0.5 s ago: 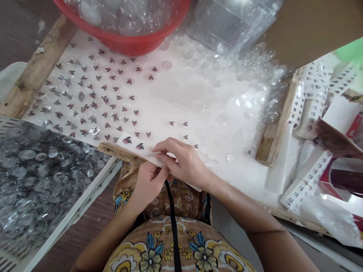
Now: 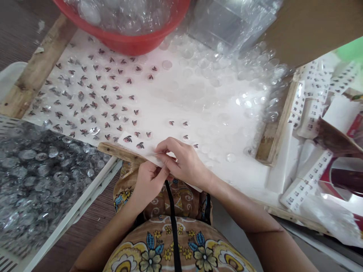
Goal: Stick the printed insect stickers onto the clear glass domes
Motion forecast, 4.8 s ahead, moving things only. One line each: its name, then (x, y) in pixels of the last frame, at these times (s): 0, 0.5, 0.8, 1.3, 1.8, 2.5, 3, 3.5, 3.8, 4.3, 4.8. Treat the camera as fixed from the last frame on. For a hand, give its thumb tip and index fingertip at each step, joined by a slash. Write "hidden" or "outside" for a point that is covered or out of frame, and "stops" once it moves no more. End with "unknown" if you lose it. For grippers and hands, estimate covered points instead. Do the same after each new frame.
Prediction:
white sticker backing strip: (159, 161) (159, 160) (157, 158) (177, 174) stops
printed insect sticker: (140, 146) (138, 146) (135, 148) (158, 151) (188, 123) (189, 107) (188, 110) (187, 114) (187, 117) stops
printed insect sticker: (128, 139) (125, 140) (121, 143) (148, 143) (150, 143) (151, 143) (150, 143) (152, 143) (154, 141) (151, 143) (185, 99)
left hand: (175, 165)/(172, 175) (173, 164)/(175, 172) (167, 162)/(170, 155) (173, 162)/(172, 165) (172, 162)/(172, 167) stops
right hand: (160, 153)/(157, 155) (162, 161)/(161, 146) (174, 168)/(172, 161) (166, 153)/(165, 147) (191, 125)/(193, 128) (191, 104)/(194, 105) (190, 108)/(188, 108) (175, 125)/(174, 115) (156, 143)/(159, 143) (158, 145)/(156, 146) (186, 96)/(191, 99)

